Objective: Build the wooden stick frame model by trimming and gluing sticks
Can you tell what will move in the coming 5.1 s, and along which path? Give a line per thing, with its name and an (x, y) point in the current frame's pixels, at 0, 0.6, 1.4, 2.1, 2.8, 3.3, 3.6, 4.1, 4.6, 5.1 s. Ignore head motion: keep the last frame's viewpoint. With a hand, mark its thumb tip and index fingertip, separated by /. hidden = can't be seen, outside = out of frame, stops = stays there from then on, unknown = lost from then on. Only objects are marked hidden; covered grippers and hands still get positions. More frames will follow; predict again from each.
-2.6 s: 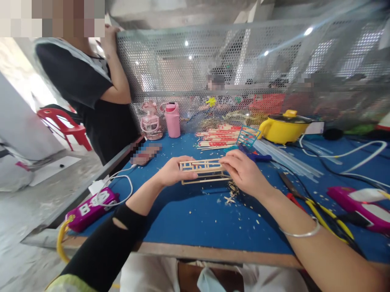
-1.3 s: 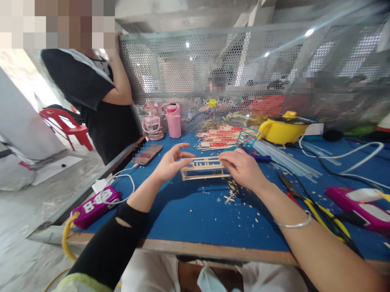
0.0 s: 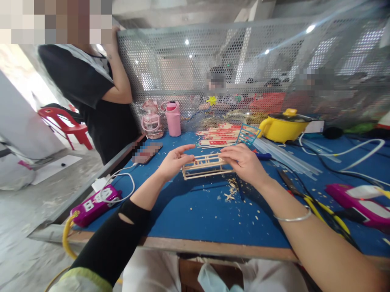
wooden stick frame model: (207, 165) (207, 166) (204, 159) (201, 162) (201, 160) (200, 161) (199, 160) (204, 164) stops
thin wooden stick: (206, 157) (207, 156) (222, 152) (228, 159) (228, 162) (227, 162) (226, 161) (227, 154) stops
left hand: (195, 156)/(195, 146) (196, 159)/(196, 147) (191, 166)/(191, 161) (190, 166)/(189, 155) (192, 158)/(193, 160) (185, 156)/(187, 152) (187, 155)/(188, 156) (185, 147)/(187, 147) (201, 175)/(198, 142) (200, 166)/(204, 145)
right hand: (223, 157)/(217, 157) (224, 157)/(217, 158) (221, 164)/(220, 152) (230, 162)/(228, 154) (226, 163)/(223, 155) (226, 163)/(225, 154) (226, 163)/(225, 155) (224, 159)/(222, 155) stops

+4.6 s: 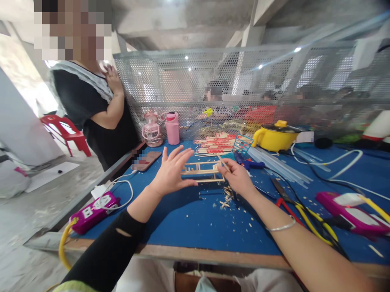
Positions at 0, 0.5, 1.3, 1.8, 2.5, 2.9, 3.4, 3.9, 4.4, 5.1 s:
wooden stick frame model: (201, 172) (201, 170) (201, 171) (202, 169) (202, 166) (203, 164) (200, 168) (192, 158) (207, 168) (198, 149)
thin wooden stick: (222, 163) (222, 163) (223, 155) (222, 157) (227, 161) (230, 159) (233, 145) (225, 153) (230, 149) (219, 155)
left hand: (197, 182)/(194, 151) (196, 173)/(199, 153) (191, 175)/(186, 170) (192, 177)/(190, 167) (182, 159)/(182, 164) (178, 156)/(180, 159) (189, 164)/(183, 156) (180, 157)/(175, 152) (195, 173)/(195, 172) (205, 161)/(200, 156)
right hand: (218, 166)/(217, 164) (217, 167)/(215, 162) (227, 158)/(225, 156) (221, 158)/(218, 160) (221, 159)/(220, 162) (222, 158)/(223, 164) (228, 153)/(221, 156) (213, 165)/(214, 168) (218, 163)/(220, 164) (214, 162)/(212, 162)

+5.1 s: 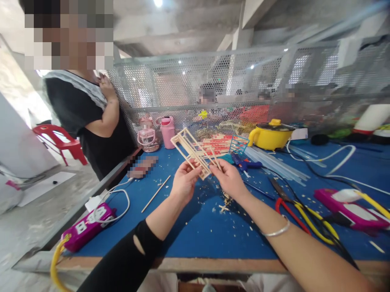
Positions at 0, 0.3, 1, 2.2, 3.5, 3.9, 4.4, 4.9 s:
wooden stick frame model: (194, 153) (191, 162) (172, 153) (174, 153) (186, 165) (186, 167) stops
thin wooden stick: (216, 158) (215, 158) (194, 182) (194, 173) (203, 171) (200, 174) stops
left hand: (202, 166)/(196, 161) (196, 166)/(195, 166) (183, 157)/(182, 156) (186, 158)/(185, 156) (193, 171)/(189, 168) (192, 174)/(189, 170) (190, 173)/(190, 171) (188, 176)/(189, 172)
right hand: (210, 166)/(209, 166) (214, 164)/(216, 157) (193, 183)/(193, 186) (199, 180)/(196, 181) (216, 172)/(211, 173) (215, 174)/(210, 175) stops

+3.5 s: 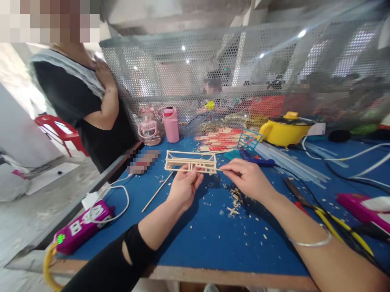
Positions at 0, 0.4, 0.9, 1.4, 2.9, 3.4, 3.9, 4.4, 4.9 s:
wooden stick frame model: (191, 162) (191, 164) (190, 166) (189, 166) (190, 164) (196, 166) (202, 171) (198, 174) (207, 177)
thin wooden stick: (210, 169) (206, 172) (205, 172) (204, 172) (219, 153) (222, 152) (217, 154) (219, 155) (226, 158)
left hand: (198, 169)/(194, 165) (197, 172)/(194, 167) (195, 171)/(195, 168) (193, 174)/(194, 169) (189, 166)/(194, 165) (195, 161)/(200, 157) (201, 179)/(209, 173) (198, 168)/(206, 166) (205, 168)/(207, 166)
right hand: (225, 171)/(219, 171) (223, 173)/(217, 173) (224, 171)/(218, 171) (222, 171)/(215, 171) (236, 158)/(230, 156) (239, 156)/(234, 154) (237, 159)/(233, 156) (234, 160)/(232, 162) (227, 167)/(236, 175)

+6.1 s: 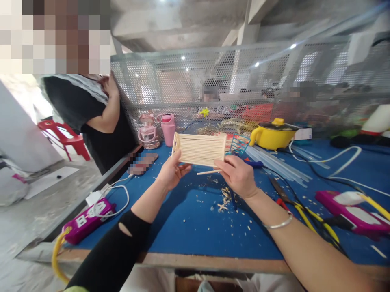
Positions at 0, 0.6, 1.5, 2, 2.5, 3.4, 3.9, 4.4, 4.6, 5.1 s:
wooden stick frame model: (200, 150) (199, 162) (197, 163) (198, 161) (198, 161) (201, 155) (203, 155) (203, 154) (203, 155) (202, 157)
thin wooden stick: (209, 172) (228, 163) (226, 165) (226, 164) (227, 164) (239, 159) (241, 160) (242, 159) (242, 159) (234, 153)
left hand: (180, 153)/(185, 153) (191, 166)/(186, 162) (189, 165)/(184, 161) (192, 167)/(186, 161) (190, 167)/(184, 161) (193, 167)/(188, 163) (192, 165)/(187, 161) (184, 160)/(183, 156) (183, 159)/(182, 156) (184, 158)/(183, 159)
right hand: (217, 169)/(213, 163) (210, 170)/(217, 157) (206, 174)/(216, 162) (206, 172)/(217, 162) (206, 173)/(217, 161) (211, 165)/(210, 157) (212, 164)/(209, 161) (214, 164)/(211, 163) (212, 163)/(210, 165) (219, 157)/(212, 164)

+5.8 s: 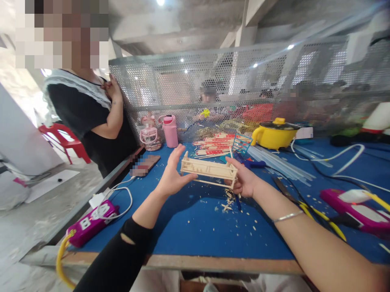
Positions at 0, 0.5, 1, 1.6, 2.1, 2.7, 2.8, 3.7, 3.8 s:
wooden stick frame model: (208, 170) (203, 166) (205, 172) (202, 176) stops
thin wooden stick: (232, 156) (233, 159) (220, 154) (205, 168) stops
left hand: (195, 175)/(187, 152) (195, 171)/(188, 161) (194, 176)/(189, 163) (193, 181)/(192, 167) (195, 182)/(193, 168) (194, 172)/(193, 163) (195, 172)/(192, 163) (201, 164)/(202, 165) (202, 168)/(205, 165)
right hand: (225, 158)/(227, 174) (222, 160)/(222, 159) (224, 159)/(227, 153) (219, 167)/(215, 168) stops

